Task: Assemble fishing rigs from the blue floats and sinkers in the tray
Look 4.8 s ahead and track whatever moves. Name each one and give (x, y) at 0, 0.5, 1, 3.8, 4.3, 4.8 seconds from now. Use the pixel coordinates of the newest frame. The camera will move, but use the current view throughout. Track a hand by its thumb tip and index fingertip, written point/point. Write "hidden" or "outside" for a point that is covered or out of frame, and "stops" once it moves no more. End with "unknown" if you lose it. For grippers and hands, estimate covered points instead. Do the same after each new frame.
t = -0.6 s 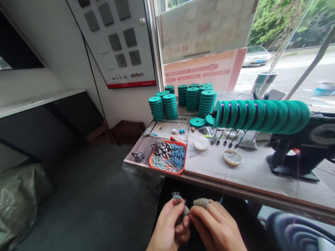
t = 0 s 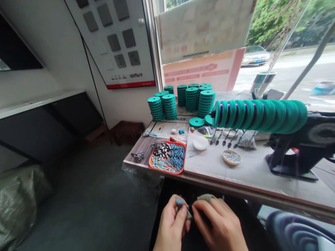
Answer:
small bunch of blue-tipped rig pieces: (179, 202) (179, 200) (181, 205) hidden hidden (143, 176)
large bundle of gray-tipped rig pieces: (138, 157) (138, 157) (138, 157) (138, 157) (138, 159) (152, 176)
left hand: (189, 202)/(185, 213) (189, 204)/(185, 211) (191, 204)/(186, 214) (136, 158)/(135, 155) (142, 162)/(141, 162) (158, 180)/(157, 179)

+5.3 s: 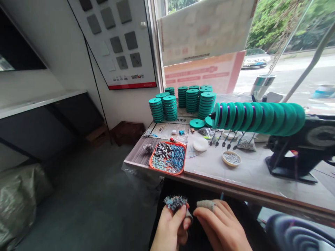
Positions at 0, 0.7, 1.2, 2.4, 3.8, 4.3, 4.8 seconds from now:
small bunch of blue-tipped rig pieces: (168, 202) (168, 206) (170, 208) (165, 214) hidden (167, 182) (168, 189)
large bundle of gray-tipped rig pieces: (177, 202) (175, 206) (178, 208) (174, 214) hidden (148, 146) (148, 146)
left hand: (187, 201)/(185, 206) (189, 204)/(181, 211) (190, 207)/(183, 208) (192, 207)/(187, 215) (162, 152)/(162, 154) (185, 196)/(182, 188) (186, 196)/(183, 194)

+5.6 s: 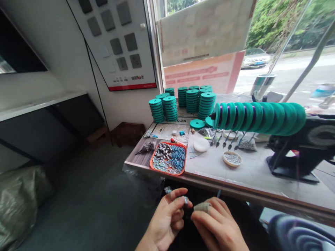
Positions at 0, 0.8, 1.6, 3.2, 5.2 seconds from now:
small bunch of blue-tipped rig pieces: (168, 190) (167, 192) (165, 198) (171, 206) hidden
large bundle of gray-tipped rig pieces: (149, 147) (149, 147) (149, 147) (149, 147) (143, 133)
small silver sinker: (186, 200) (187, 203) (189, 207) hidden hidden
left hand: (186, 198)/(184, 191) (188, 199)/(184, 191) (194, 208)/(184, 204) (190, 198)/(185, 211) (154, 144)/(153, 143)
right hand: (198, 216)/(196, 223) (203, 213)/(199, 219) (202, 214)/(198, 217) (199, 210)/(189, 198) unknown

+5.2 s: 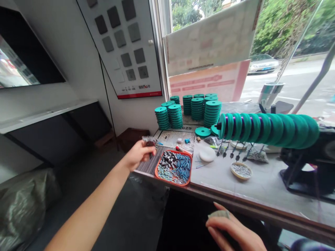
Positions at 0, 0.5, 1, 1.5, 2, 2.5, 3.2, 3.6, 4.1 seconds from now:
small bunch of blue-tipped rig pieces: hidden (179, 212) (182, 211) (183, 210) (180, 214) (177, 212) (180, 217) (179, 218) (184, 226)
large bundle of gray-tipped rig pieces: (150, 141) (188, 208) (199, 210) (194, 213) (188, 210) (186, 210) (188, 214) (188, 214) (193, 220)
left hand: (160, 153)/(160, 152) (196, 213)/(194, 217) (200, 217)/(196, 226) (210, 226)/(199, 221) (197, 213)/(199, 215) (197, 215)/(194, 218) (197, 217)/(192, 221) (197, 218)/(191, 221) (200, 226)/(190, 216)

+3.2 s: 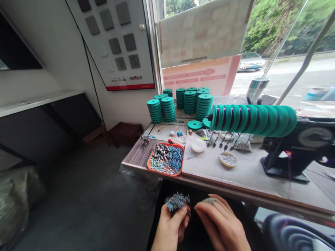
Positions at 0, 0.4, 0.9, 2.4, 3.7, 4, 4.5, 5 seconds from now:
small bunch of blue-tipped rig pieces: (171, 205) (170, 206) (175, 212) (134, 150) (176, 196) (179, 196) stops
large bundle of gray-tipped rig pieces: (178, 202) (179, 202) (183, 207) (143, 148) (145, 152) stops
left hand: (187, 203)/(182, 208) (187, 204)/(182, 208) (189, 212)/(181, 203) (144, 153)/(142, 154) (186, 200)/(183, 207) (184, 198)/(182, 205) (185, 199)/(184, 203) (185, 199)/(185, 203)
right hand: (207, 210)/(199, 212) (206, 211)/(198, 213) (204, 205)/(202, 210) (201, 202)/(199, 205) (197, 211)/(199, 222) (198, 209)/(200, 221) (198, 208)/(201, 219) (200, 205)/(201, 215)

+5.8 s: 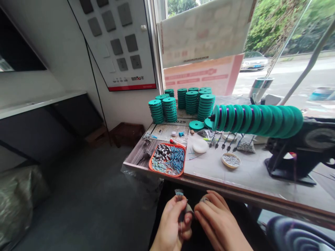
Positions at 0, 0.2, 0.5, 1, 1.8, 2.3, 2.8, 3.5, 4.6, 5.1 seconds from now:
small bunch of blue-tipped rig pieces: (179, 194) (180, 194) (179, 194) (180, 194) (178, 197) (177, 196) (175, 201) (173, 201) hidden hidden
left hand: (187, 199)/(185, 201) (188, 199)/(185, 202) (190, 197)/(186, 203) (188, 199)/(185, 203) (191, 200)/(184, 204) (186, 195)/(185, 207) (188, 206)/(182, 198) (191, 207)/(177, 212) unknown
right hand: (198, 212)/(200, 223) (198, 211)/(201, 223) (202, 208)/(200, 217) (199, 212)/(200, 223) (208, 207)/(204, 212) (197, 218)/(199, 233) (205, 211)/(204, 220) (245, 158)/(231, 158) (234, 179)/(230, 174) unknown

